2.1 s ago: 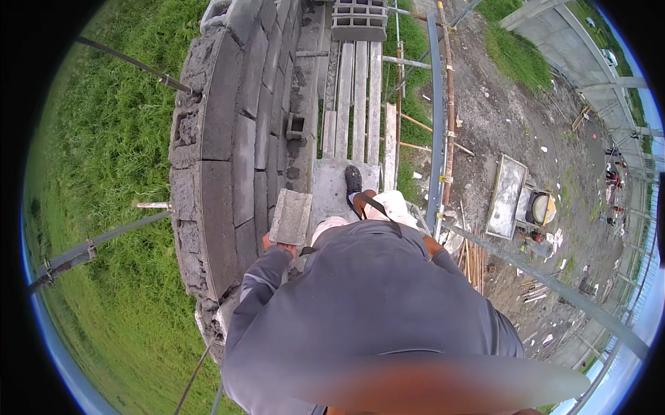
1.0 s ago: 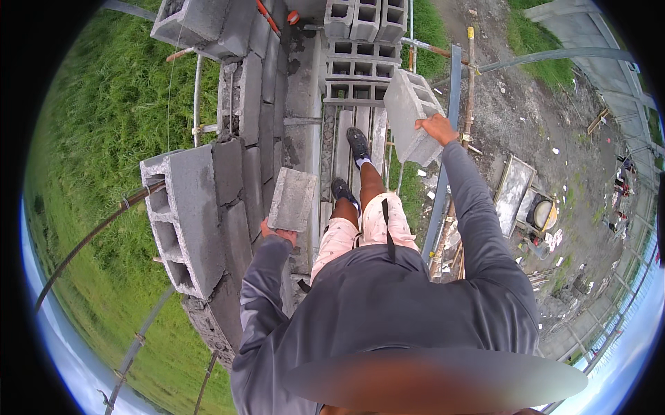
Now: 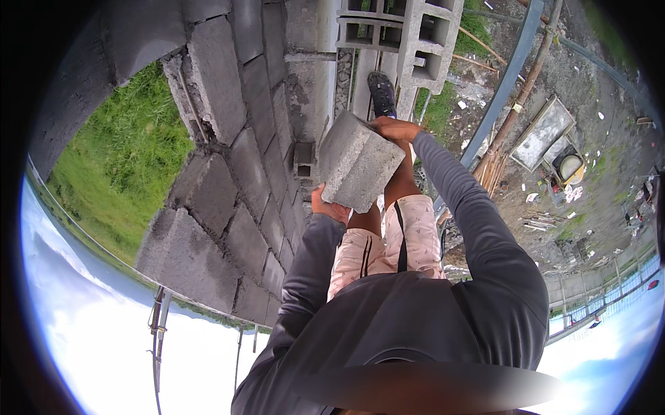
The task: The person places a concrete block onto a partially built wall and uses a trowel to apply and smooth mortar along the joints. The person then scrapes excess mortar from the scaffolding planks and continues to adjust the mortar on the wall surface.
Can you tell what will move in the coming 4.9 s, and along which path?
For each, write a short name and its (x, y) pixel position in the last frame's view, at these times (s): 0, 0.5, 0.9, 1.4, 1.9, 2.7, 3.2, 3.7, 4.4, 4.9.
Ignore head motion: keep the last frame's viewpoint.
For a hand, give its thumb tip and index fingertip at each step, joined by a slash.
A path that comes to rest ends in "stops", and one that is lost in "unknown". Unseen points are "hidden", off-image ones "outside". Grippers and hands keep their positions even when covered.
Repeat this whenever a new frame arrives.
three-cell concrete block: (430, 37) (430, 37) (430, 37) (430, 37) (433, 24) (417, 17) (390, 111) hidden hidden hidden
three-cell concrete block: (359, 162) (337, 152) (357, 27) (368, 6) (361, 7) (361, 7) (361, 7) hidden hidden hidden
left hand: (320, 183)/(336, 176) (302, 209)/(317, 195) (318, 181)/(332, 171) (343, 186)/(352, 182) (345, 64)/(347, 70) (371, 143)/(377, 140) (320, 247)/(321, 241) (403, 258)/(398, 251) (412, 246)/(412, 239) (405, 269)/(404, 262)
right hand: (373, 139)/(366, 133) (343, 165)/(353, 152) (359, 54)/(363, 42) (361, 35)/(358, 21) (443, 37)/(455, 28) (434, 12)/(463, 7) (312, 154)/(308, 157) (334, 378)/(322, 383) outside (342, 357)/(345, 359)

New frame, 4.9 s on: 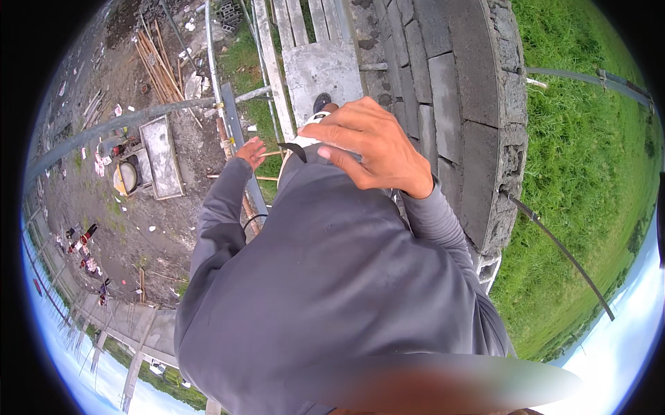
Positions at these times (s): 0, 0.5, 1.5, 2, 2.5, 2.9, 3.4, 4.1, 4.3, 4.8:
masonry trowel: hidden hidden hidden hidden hidden hidden hidden (275, 19) (253, 36) (290, 85)
left hand: (254, 142)/(256, 137) (273, 168)/(274, 165) (268, 139)/(270, 138) (278, 55)/(281, 55) outside (236, 8)/(236, 11) outside outside outside (393, 42)/(386, 42)
right hand: (330, 151)/(311, 132) (500, 111)/(516, 108) (495, 114)/(513, 110) (475, 45)/(486, 41) unknown

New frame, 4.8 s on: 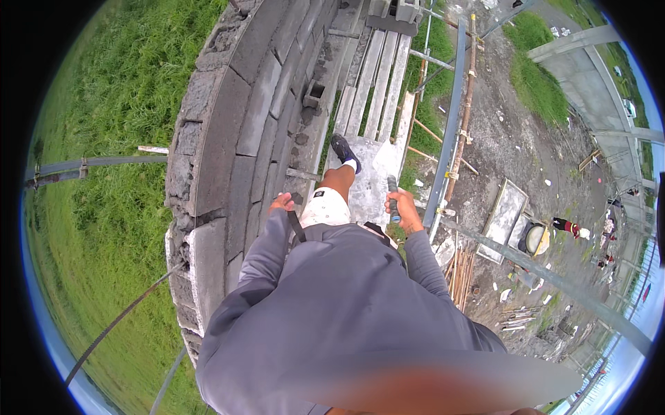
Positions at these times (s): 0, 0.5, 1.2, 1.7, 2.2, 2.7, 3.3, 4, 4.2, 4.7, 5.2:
masonry trowel: (391, 176) (340, 85) (317, 144) (326, 79) (328, 71) (337, 80) (316, 164) (313, 188) (308, 159) (319, 72) (318, 63)
small cut concrete block piece: (314, 95) (314, 95) (314, 95) (314, 95) (314, 95) (314, 95) (314, 95) (327, 88) (344, 65) (426, 34) (425, 8)
left hand: (279, 189)/(285, 191) (353, 103)/(355, 107) (325, 136)/(320, 146) (343, 74)/(339, 85) (343, 69)/(341, 79) (354, 77)/(349, 86) (336, 156)/(331, 168) (340, 179)/(331, 190) (328, 158)/(320, 166) (328, 77)/(322, 85) (327, 63)/(322, 74)
right hand: (390, 193)/(389, 194) (366, 101)/(363, 107) (416, 14)/(425, 16) (409, 20)/(416, 16) (407, 11)/(420, 6) (389, 15)/(386, 13) (329, 89)/(331, 87) (336, 90)/(338, 90) (357, 70)/(355, 70) (429, 44)/(430, 48) (426, 12)/(424, 15)

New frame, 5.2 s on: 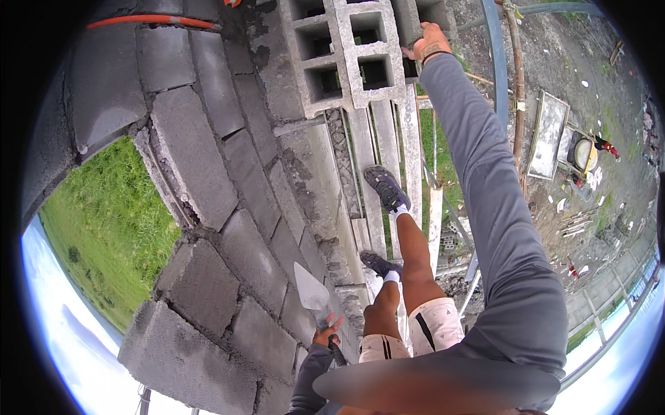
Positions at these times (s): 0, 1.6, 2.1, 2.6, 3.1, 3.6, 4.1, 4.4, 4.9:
masonry trowel: (317, 301) (286, 103) (287, 61) (300, 63) (285, 69) (267, 70) (263, 64) stops
left hand: (333, 328)/(331, 315) (328, 190)/(330, 185) (327, 206)/(328, 197) (300, 226)/(299, 218) (291, 244)/(290, 233) (289, 268)/(284, 252) (292, 254)/(290, 237) (296, 253)/(294, 238) (181, 175)/(166, 167)
right hand: (424, 25)/(420, 27) (293, 108)/(295, 110) (288, 71)/(287, 75) (301, 68)/(298, 72) (286, 77)/(288, 80) (275, 77)/(277, 79) (270, 70)/(269, 71) (265, 69)/(268, 67) (265, 76)/(268, 79)

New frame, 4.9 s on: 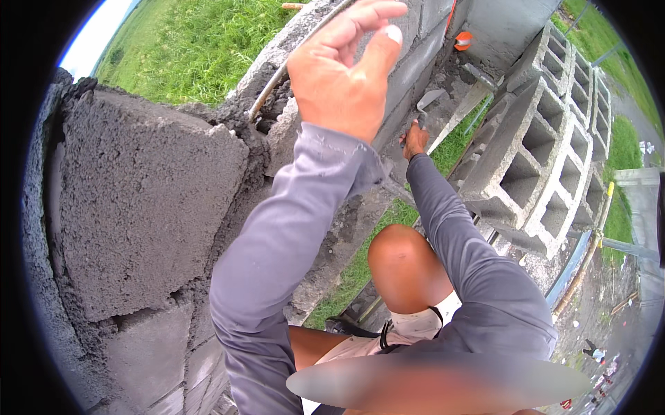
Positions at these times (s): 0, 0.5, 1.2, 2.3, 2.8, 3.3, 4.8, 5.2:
masonry trowel: (426, 106) (424, 109) (448, 106) outside outside outside outside outside
left hand: (398, 41)/(391, 12) (363, 13)/outside outside (351, 274)/(357, 262) (353, 272)/(359, 260) stops
right hand: (415, 120)/(413, 126) (411, 129)/(411, 133) (424, 133)/(432, 134) outside outside outside (445, 8)/outside (430, 30)/outside

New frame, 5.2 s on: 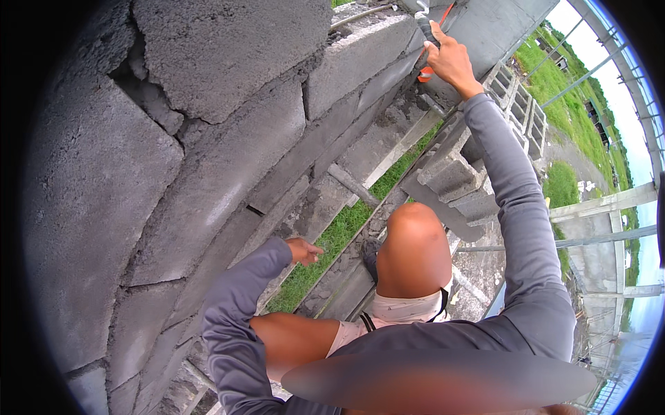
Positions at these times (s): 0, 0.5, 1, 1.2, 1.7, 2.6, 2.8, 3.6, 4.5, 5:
masonry trowel: (422, 15) (404, 5) (418, 10) (429, 34) (429, 64) (394, 134) (396, 128) (410, 104) (406, 109) (388, 139)
left hand: (318, 259)/(323, 250) (321, 257)/(325, 249) (320, 257)/(325, 249) (317, 256)/(322, 246) (334, 217)/(340, 210) (417, 19)/(397, 6) (400, 11)/outside (391, 30)/(361, 1) (382, 36)/(365, 1) (383, 36)/(359, 3)
right hand: (427, 39)/(429, 15) (414, 7)/outside (438, 35)/(429, 8) (447, 85)/(446, 54) (447, 134)/(451, 102) (375, 140)/(374, 143) (376, 127)/(376, 132) (399, 112)/(400, 118) (397, 112)/(393, 116) (368, 139)/(370, 149)

